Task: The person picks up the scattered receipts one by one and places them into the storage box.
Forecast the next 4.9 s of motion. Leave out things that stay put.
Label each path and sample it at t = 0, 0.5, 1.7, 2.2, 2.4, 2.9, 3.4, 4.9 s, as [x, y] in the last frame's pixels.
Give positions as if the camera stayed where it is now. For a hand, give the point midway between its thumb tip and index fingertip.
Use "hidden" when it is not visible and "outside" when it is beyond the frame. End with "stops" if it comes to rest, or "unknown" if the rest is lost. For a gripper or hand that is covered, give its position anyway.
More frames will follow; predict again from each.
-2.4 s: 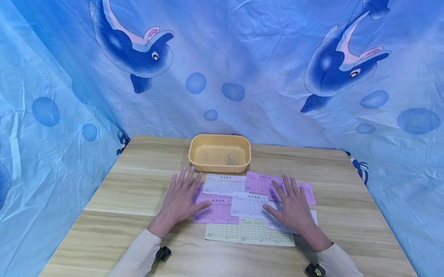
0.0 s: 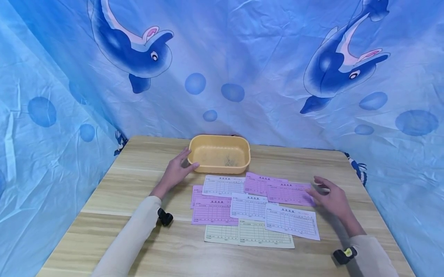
pink receipt: [290, 193] [290, 193] [291, 190] [291, 182] [290, 176] [281, 161] [266, 153] [217, 148]
right hand: [310, 184] [307, 186] [306, 188] [307, 181] [306, 176] [298, 162] [283, 152] [231, 145]

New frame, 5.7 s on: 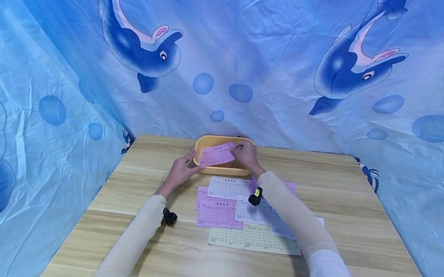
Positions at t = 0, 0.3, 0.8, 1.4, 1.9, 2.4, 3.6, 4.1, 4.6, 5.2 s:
pink receipt: [284, 189] [284, 189] [284, 189] [284, 189] [284, 189] [284, 189] [274, 182] [275, 181] [278, 179] [284, 174]
right hand: [228, 150] [229, 152] [235, 146] [260, 147] [284, 169] [293, 181] [291, 187] [291, 184] [295, 180] [301, 177]

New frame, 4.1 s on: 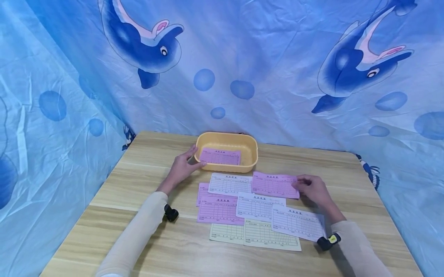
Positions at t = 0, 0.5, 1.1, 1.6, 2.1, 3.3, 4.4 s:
pink receipt: [275, 185] [279, 182] [285, 178] [282, 169] [269, 158] [232, 142] [219, 151]
right hand: [292, 183] [296, 178] [302, 176] [299, 168] [287, 158] [248, 141] [231, 148]

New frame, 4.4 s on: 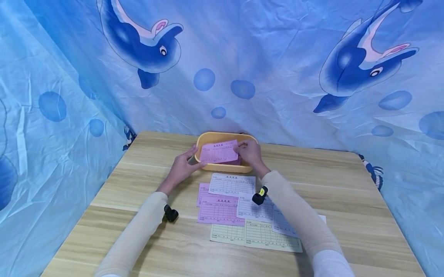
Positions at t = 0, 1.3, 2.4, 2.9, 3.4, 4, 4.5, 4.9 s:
white receipt: [283, 224] [283, 224] [283, 224] [283, 224] [283, 224] [303, 227] [298, 222] [295, 215]
right hand: [232, 148] [263, 156] [309, 202] [317, 213] [318, 217] [317, 221] [318, 221] [317, 213]

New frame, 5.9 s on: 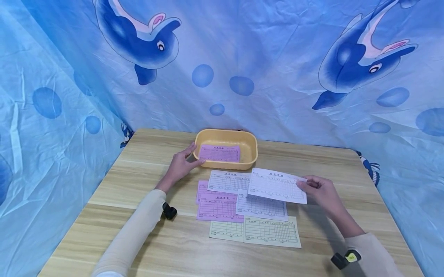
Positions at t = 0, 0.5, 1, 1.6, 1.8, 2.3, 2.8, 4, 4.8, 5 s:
white receipt: [277, 186] [267, 167] [253, 151] [235, 143] [230, 142] [222, 146] [220, 149] [221, 154] stops
right hand: [296, 183] [286, 166] [272, 151] [251, 139] [245, 139] [236, 141] [232, 144] [244, 143] [268, 170] [271, 178]

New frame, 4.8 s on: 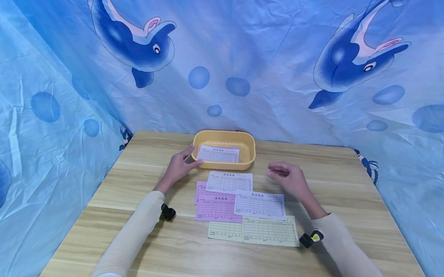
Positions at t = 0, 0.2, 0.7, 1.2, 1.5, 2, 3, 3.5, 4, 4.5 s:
white receipt: [259, 205] [259, 205] [259, 205] [259, 205] [259, 205] [260, 205] [262, 201] [264, 199] [264, 193] [263, 180]
right hand: [265, 170] [269, 177] [273, 189] [274, 195] [273, 197] [273, 198] [277, 197] [277, 194] [279, 187] [279, 175]

